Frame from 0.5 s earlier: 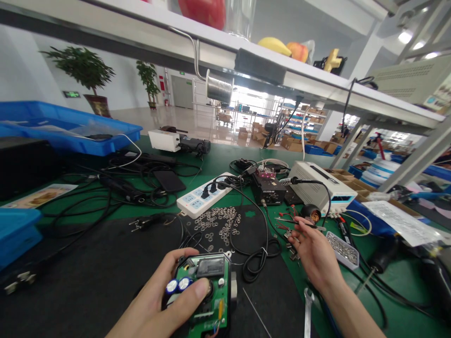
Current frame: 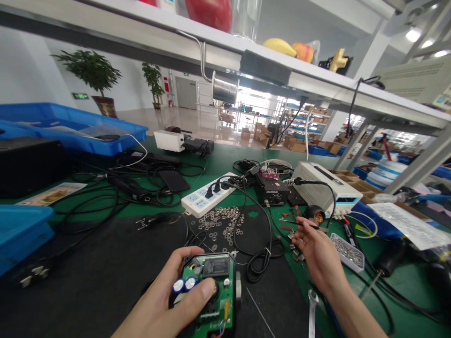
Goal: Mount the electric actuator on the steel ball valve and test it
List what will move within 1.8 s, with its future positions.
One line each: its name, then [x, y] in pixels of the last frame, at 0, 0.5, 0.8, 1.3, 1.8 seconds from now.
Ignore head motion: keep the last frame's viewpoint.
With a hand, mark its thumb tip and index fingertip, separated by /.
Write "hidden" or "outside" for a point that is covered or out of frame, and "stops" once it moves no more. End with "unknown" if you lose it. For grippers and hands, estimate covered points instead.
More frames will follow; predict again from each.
right hand: [304, 221]/[298, 218] [294, 227]/[291, 221] [285, 236]/[282, 230] [278, 243]/[280, 235] [279, 241]/[281, 231]

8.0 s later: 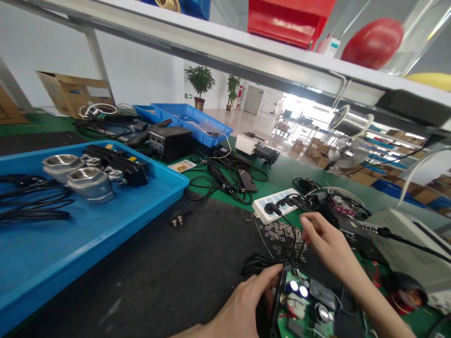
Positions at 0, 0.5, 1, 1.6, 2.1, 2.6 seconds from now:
electric actuator with green circuit board on steel valve: [307, 306] [317, 286] [308, 288] stops
left hand: outside/[282, 269] [314, 297]/[305, 263] [319, 333]/[304, 262] outside/[300, 266] stops
right hand: [300, 222]/[297, 223] [341, 288]/[317, 282] [342, 314]/[328, 294] [327, 298]/[314, 280] [323, 292]/[316, 286] [324, 292]/[316, 288]

